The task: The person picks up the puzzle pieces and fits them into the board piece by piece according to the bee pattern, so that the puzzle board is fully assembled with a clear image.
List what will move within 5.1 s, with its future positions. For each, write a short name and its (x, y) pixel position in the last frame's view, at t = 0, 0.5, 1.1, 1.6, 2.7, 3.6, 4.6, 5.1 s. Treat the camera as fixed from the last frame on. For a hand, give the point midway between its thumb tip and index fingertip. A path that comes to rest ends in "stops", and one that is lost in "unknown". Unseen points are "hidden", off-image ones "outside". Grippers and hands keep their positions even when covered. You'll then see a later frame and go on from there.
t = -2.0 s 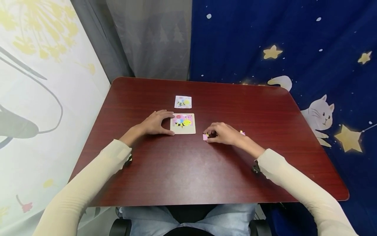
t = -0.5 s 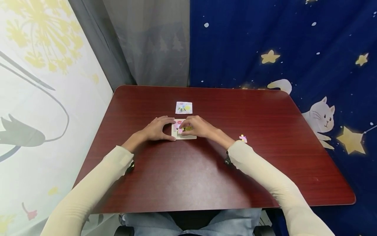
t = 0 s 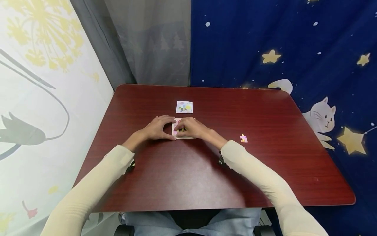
right hand: (172, 134) (173, 134) (173, 134) (174, 135) (176, 133) (203, 127) (218, 137) (217, 142)

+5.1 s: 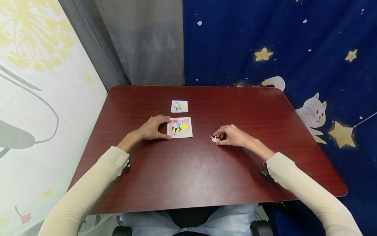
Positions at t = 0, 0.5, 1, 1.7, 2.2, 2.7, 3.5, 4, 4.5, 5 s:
pink edge puzzle piece with bee legs: (215, 139) (213, 139) (211, 138) (203, 132) (191, 130) (180, 132) stops
right hand: (211, 140) (211, 140) (208, 138) (200, 132) (188, 130) (178, 132) (175, 133) (175, 133) (176, 134) (181, 132)

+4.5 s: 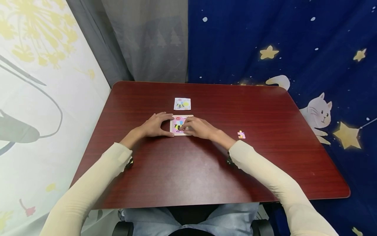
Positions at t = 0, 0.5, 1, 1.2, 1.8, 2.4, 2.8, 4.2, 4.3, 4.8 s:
pink corner puzzle piece with yellow patch: (241, 134) (241, 134) (241, 134) (241, 134) (241, 134) (241, 134) (242, 134) (219, 131) (216, 130) (204, 127)
right hand: (178, 131) (183, 130) (197, 126) (204, 124) (219, 125) (234, 129) (237, 135) (214, 132) (211, 131) (199, 129)

